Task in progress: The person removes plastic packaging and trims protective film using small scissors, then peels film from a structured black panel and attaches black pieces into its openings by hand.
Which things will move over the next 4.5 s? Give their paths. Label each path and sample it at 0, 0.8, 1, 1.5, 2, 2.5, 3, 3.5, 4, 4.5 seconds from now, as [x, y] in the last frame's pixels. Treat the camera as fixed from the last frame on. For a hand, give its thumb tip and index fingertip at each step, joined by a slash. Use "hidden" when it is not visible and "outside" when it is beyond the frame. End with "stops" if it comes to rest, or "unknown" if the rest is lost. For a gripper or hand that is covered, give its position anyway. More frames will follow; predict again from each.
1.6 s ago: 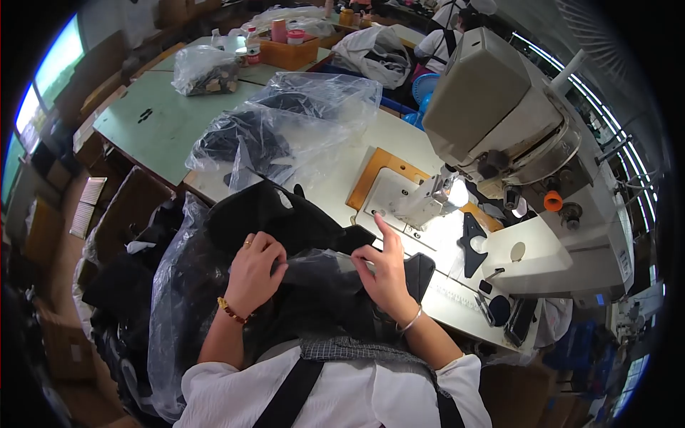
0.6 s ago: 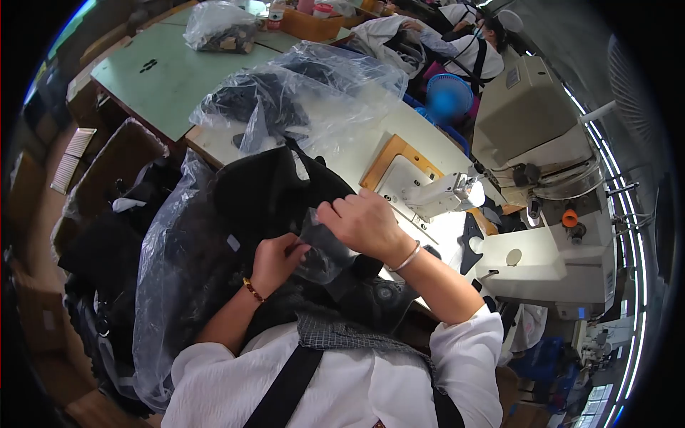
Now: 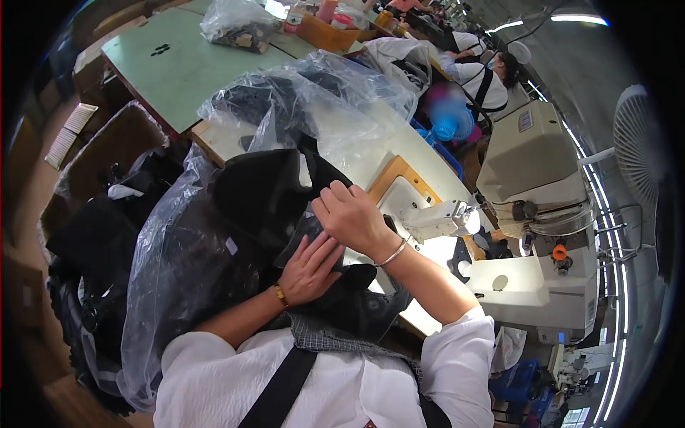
large black molded panel: [289, 219] [312, 225] [308, 227] [309, 228] [305, 227] [313, 230] [322, 243] [336, 240] [342, 233] [344, 231]
clear plastic film sheet: [305, 241] [336, 220] [335, 214] [333, 212] [330, 213] [330, 217] [324, 218] [336, 209] [350, 205] [349, 203]
left hand: [334, 274]/[341, 248] [356, 269]/[350, 220] [347, 263]/[351, 216] [346, 262]/[349, 220] [339, 278]/[340, 239] [356, 272]/[359, 227] [353, 269]/[361, 223] [361, 251]/[372, 218] [368, 244]/[385, 213] [366, 244]/[383, 214]
right hand: [326, 212]/[330, 212] [371, 231]/[373, 219] [377, 242]/[376, 227] [358, 248]/[359, 222] [364, 245]/[360, 224] [371, 252]/[370, 234] [412, 296]/[422, 285] [412, 283]/[433, 266] [431, 291]/[447, 281] [454, 269]/[468, 258]

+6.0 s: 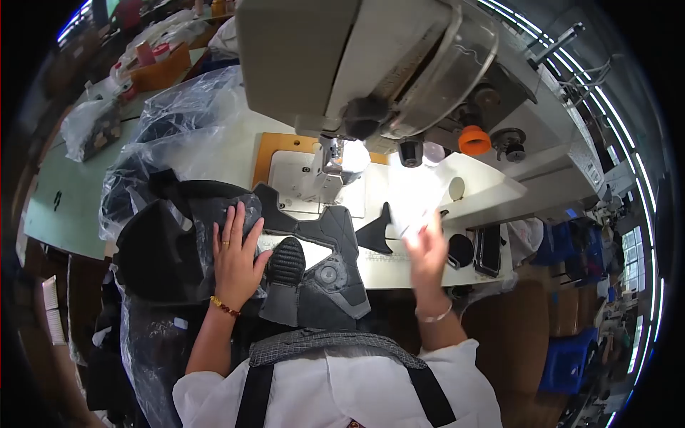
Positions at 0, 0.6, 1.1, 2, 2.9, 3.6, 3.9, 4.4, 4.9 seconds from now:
large black molded panel: [244, 255] [238, 256] [234, 263] [234, 263] [234, 263] [234, 263] [234, 263] [234, 263] [240, 269]
clear plastic film sheet: [227, 233] [224, 233] [226, 257] stops
clear plastic film sheet: [412, 212] [325, 266] [333, 267] [328, 277] [321, 272] [326, 271] [322, 264] [316, 270] [317, 282]
left hand: [265, 252]/[260, 221] [264, 256]/[261, 223] [278, 290]/[266, 265] [307, 287]/[311, 284] [290, 293]/[290, 285] [329, 321]/[331, 279] [329, 321]/[323, 274] [320, 321]/[307, 285] [281, 275]/[254, 232]
right hand: [403, 235]/[407, 234] [353, 315]/[360, 315] [362, 307]/[366, 307] [353, 245]/[354, 248] [336, 261]/[344, 224] [309, 271]/[314, 233] [324, 262]/[321, 226] [298, 260]/[310, 220] [300, 260]/[312, 222]

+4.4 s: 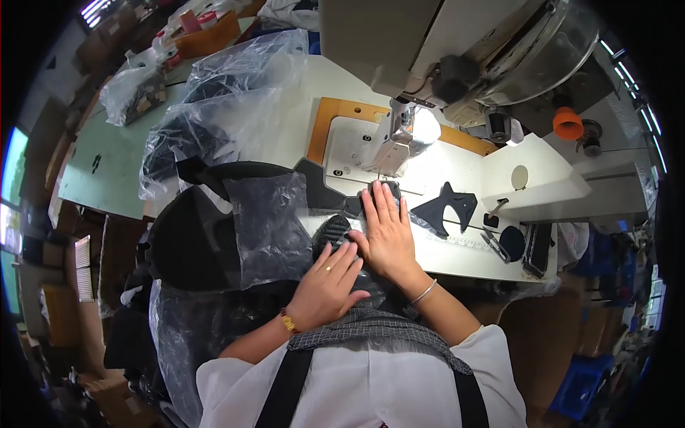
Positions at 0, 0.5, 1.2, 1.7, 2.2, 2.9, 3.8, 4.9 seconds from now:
large black molded panel: [278, 233] [289, 235] [291, 241] [286, 244] [281, 246] [242, 294] [302, 240] [320, 225]
clear plastic film sheet: [369, 244] [369, 257] [384, 248] [369, 258] [366, 270] hidden hidden [433, 268]
left hand: [366, 299]/[358, 259] [332, 246]/[308, 198] [324, 247]/[310, 211] unknown
right hand: [351, 232]/[368, 191] [353, 232]/[370, 193] [387, 255]/[405, 221] [382, 245]/[403, 210] [381, 233]/[392, 216] outside [397, 287]/[393, 279] [444, 252]/[440, 233]

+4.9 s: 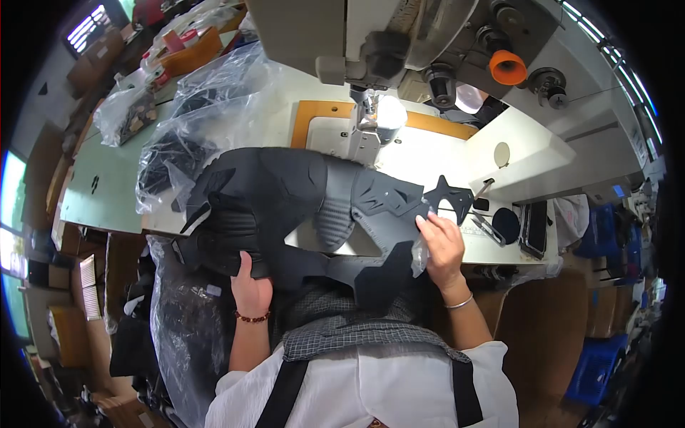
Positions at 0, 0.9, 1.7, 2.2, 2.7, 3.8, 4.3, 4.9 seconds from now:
large black molded panel: [300, 219] [296, 221] [296, 221] [296, 220] [294, 218] [292, 221] [287, 219] [286, 218]
left hand: [243, 255]/[242, 239] [253, 262]/[254, 248] [261, 263]/[266, 252] [263, 264]/[266, 251] [263, 262]/[268, 254] [269, 263]/[272, 252] stops
right hand: [430, 238]/[422, 218] [354, 226]/[356, 219] [378, 211]/[374, 221] [350, 222]/[352, 217] [378, 262]/[386, 265] [313, 219]/[313, 217] [293, 232]/[293, 227] [283, 255]/[283, 247]

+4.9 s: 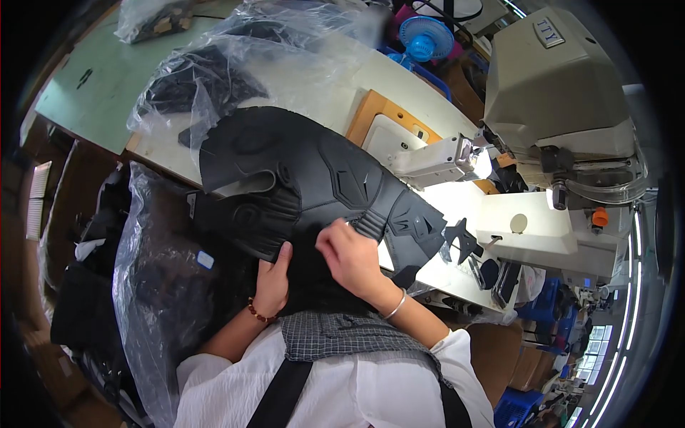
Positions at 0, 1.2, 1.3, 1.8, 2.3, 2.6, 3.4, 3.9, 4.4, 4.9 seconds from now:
clear plastic film sheet: hidden hidden hidden hidden hidden hidden [428, 284] [438, 266] [453, 236] [453, 258]
left hand: [286, 245]/[286, 229] [286, 246]/[287, 231] [283, 243]/[289, 234] [282, 245]/[283, 230] [280, 240]/[284, 231] [279, 242]/[283, 233] [277, 249]/[283, 238] [280, 234]/[278, 217] [276, 214]/[280, 204] [276, 217]/[273, 238]
right hand: [318, 246]/[324, 239] [318, 266]/[323, 261] [323, 295]/[326, 291] [390, 238]/[399, 238] [389, 258]/[395, 258] [395, 289]/[404, 288] [455, 267]/[463, 264] [453, 239]/[459, 244] [466, 235]/[474, 233] [471, 268]/[471, 264]

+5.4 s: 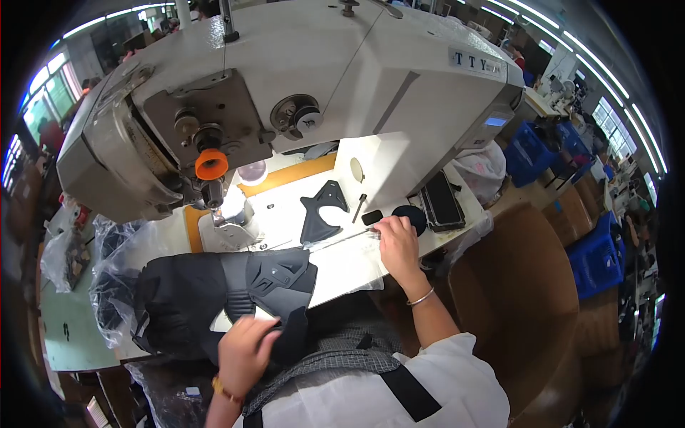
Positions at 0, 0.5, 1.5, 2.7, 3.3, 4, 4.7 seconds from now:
large black molded panel: [219, 302] [219, 302] [209, 306] [203, 314] [200, 302] [237, 304] [265, 287]
small black forked piece: [319, 210] [316, 194] [308, 199] stops
left hand: [276, 335]/[274, 325] [304, 201]/[301, 185] [204, 312]/[195, 297] [187, 349]/[190, 339] [153, 335]/[165, 325] [246, 360]/[259, 343] [265, 338]/[285, 327]
right hand: [381, 237]/[378, 228] [328, 270]/[325, 245] [301, 297]/[296, 287] [311, 351]/[307, 347] [238, 312]/[221, 302] [278, 298]/[264, 292] [300, 310]/[279, 294]

